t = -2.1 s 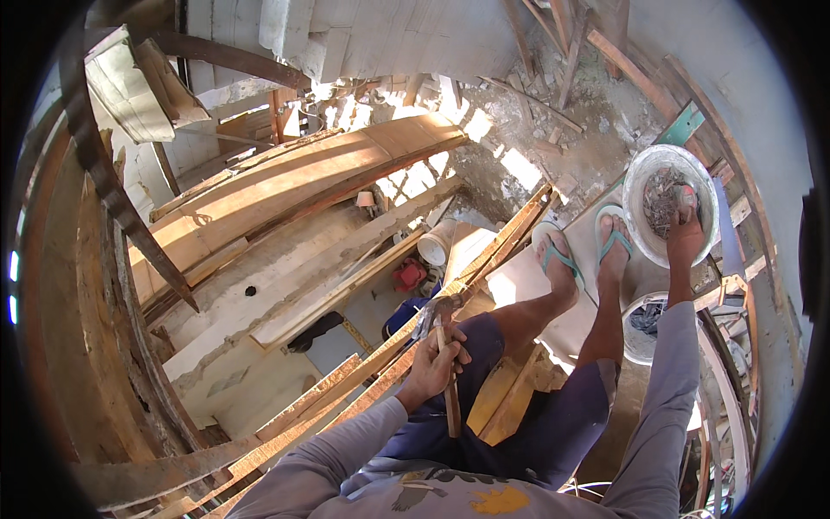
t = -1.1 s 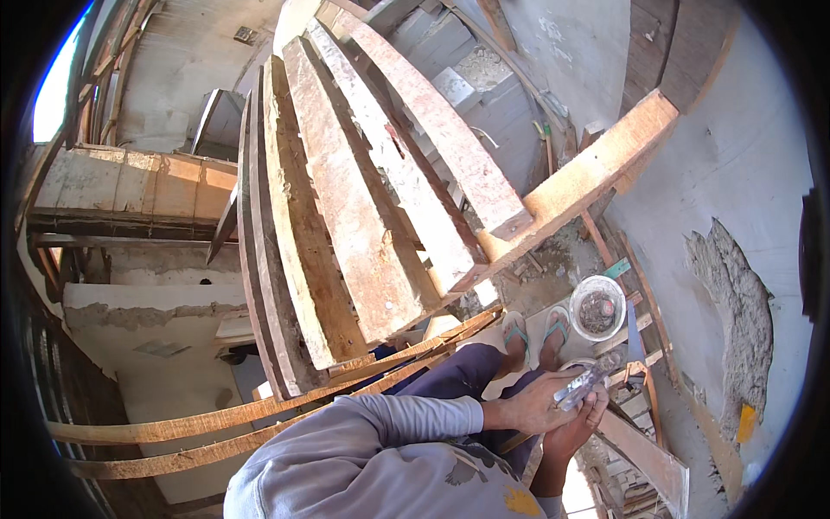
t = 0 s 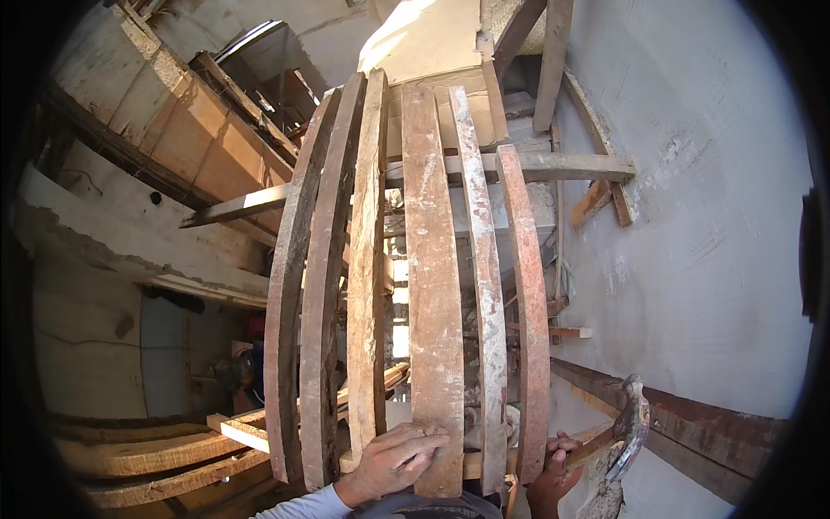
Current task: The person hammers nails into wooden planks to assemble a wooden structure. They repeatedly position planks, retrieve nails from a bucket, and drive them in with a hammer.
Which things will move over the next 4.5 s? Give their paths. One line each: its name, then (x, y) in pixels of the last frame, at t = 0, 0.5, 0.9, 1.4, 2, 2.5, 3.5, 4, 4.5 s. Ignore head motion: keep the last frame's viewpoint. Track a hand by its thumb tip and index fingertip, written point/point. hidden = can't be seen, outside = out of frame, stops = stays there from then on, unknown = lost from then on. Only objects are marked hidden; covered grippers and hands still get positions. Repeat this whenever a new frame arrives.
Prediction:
claw hammer with wooden handle: (602, 441) (605, 436) (607, 430) (609, 396) (610, 446) (479, 494) (367, 438) (331, 403) (314, 348)
small metal nails: hidden hidden hidden hidden (433, 431) (399, 492) (290, 426) (298, 417) (236, 342)
left hand: (431, 450)/(444, 434) (425, 447)/(439, 436) (428, 445)/(441, 438) (437, 443)/(436, 419) (442, 436)/(444, 413) (403, 502)/(412, 486) (295, 436)/(301, 424) (281, 432)/(271, 414) (241, 342)/(244, 325)
right hand: (557, 451)/(555, 449) (547, 432)/(552, 423) (539, 426)/(556, 409) (531, 423)/(561, 393) (574, 449)/(578, 442) (417, 497)/(432, 481) (337, 437)/(344, 411) (311, 393)/(314, 385) (297, 350)/(305, 342)

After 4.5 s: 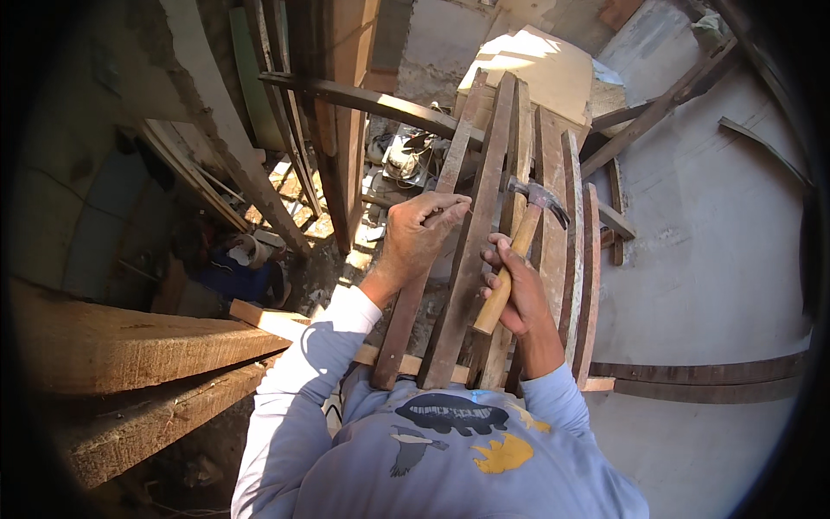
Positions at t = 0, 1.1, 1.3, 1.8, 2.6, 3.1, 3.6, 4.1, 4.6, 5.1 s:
claw hammer with wooden handle: (521, 241) (552, 131) (554, 131) (534, 126) (512, 112) (509, 107) (515, 107) (509, 99) (514, 109) (524, 106)
small metal nails: (438, 211) (488, 120) (483, 119) (469, 121) (475, 123) (473, 122) (471, 120) (474, 122) (473, 121) hidden
left hand: (465, 212)/(465, 200) (492, 116)/(489, 119) (486, 116)/(483, 122) (473, 122)/(465, 130) (483, 124)/(477, 131) (479, 123)/(476, 131) (478, 121)/(474, 129) (480, 121)/(476, 129) (482, 120)/(476, 130) (503, 169)/(480, 161)
right hand: (507, 239)/(493, 238) (551, 157)/(550, 156) (549, 163)/(550, 159) (542, 161)/(545, 152) (537, 137)/(520, 109) (535, 134)/(518, 104) (537, 136)/(521, 108) (534, 134)/(517, 107) (535, 134)/(520, 109) (542, 138)/(537, 110)

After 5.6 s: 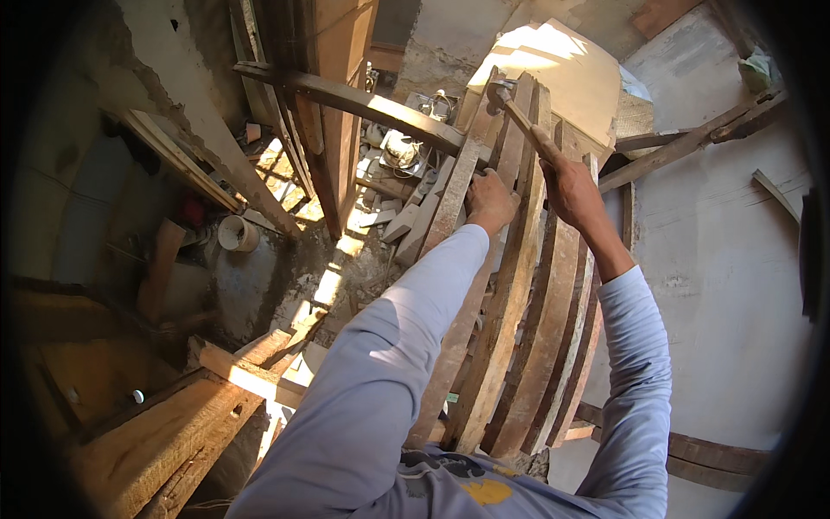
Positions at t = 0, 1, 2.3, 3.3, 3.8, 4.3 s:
claw hammer with wooden handle: (524, 125) (532, 100) (537, 135) (533, 137) (537, 106) (551, 89)
left hand: (515, 199)/(485, 176) (517, 191)/(483, 165) (515, 147)/(494, 151) (515, 148)/(498, 152) (518, 161)/(493, 158) (517, 189)/(493, 177)
right hand: (547, 164)/(539, 124) (550, 153)/(547, 110) (556, 158)/(549, 126) (553, 152)/(546, 122) (552, 142)/(547, 114) (556, 122)/(556, 94)

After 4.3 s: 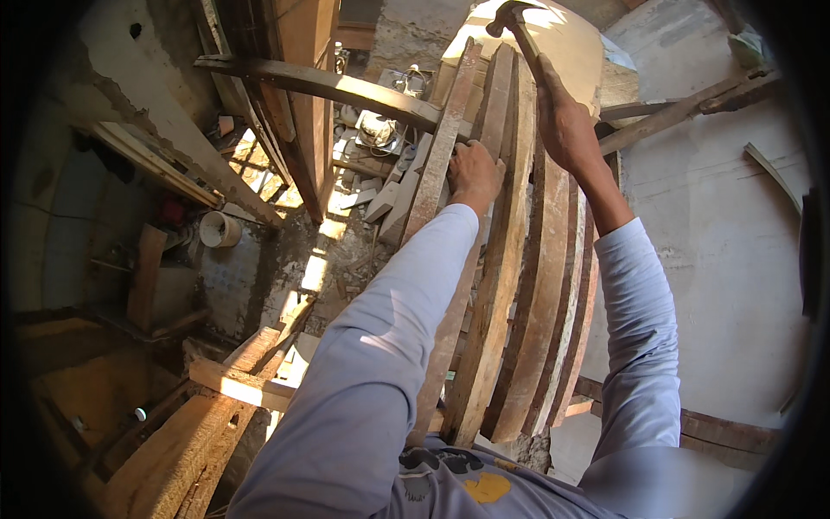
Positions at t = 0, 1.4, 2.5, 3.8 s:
claw hammer with wooden handle: (533, 60) (534, 39) (612, 145) (557, 259)
left hand: (500, 165)/(474, 153) (499, 167)/(468, 150) (490, 165)/(454, 158) (484, 164)/(460, 143)
right hand: (540, 94)/(539, 64) (547, 85)/(549, 54) (591, 187)/(619, 164) (546, 284)/(536, 284)

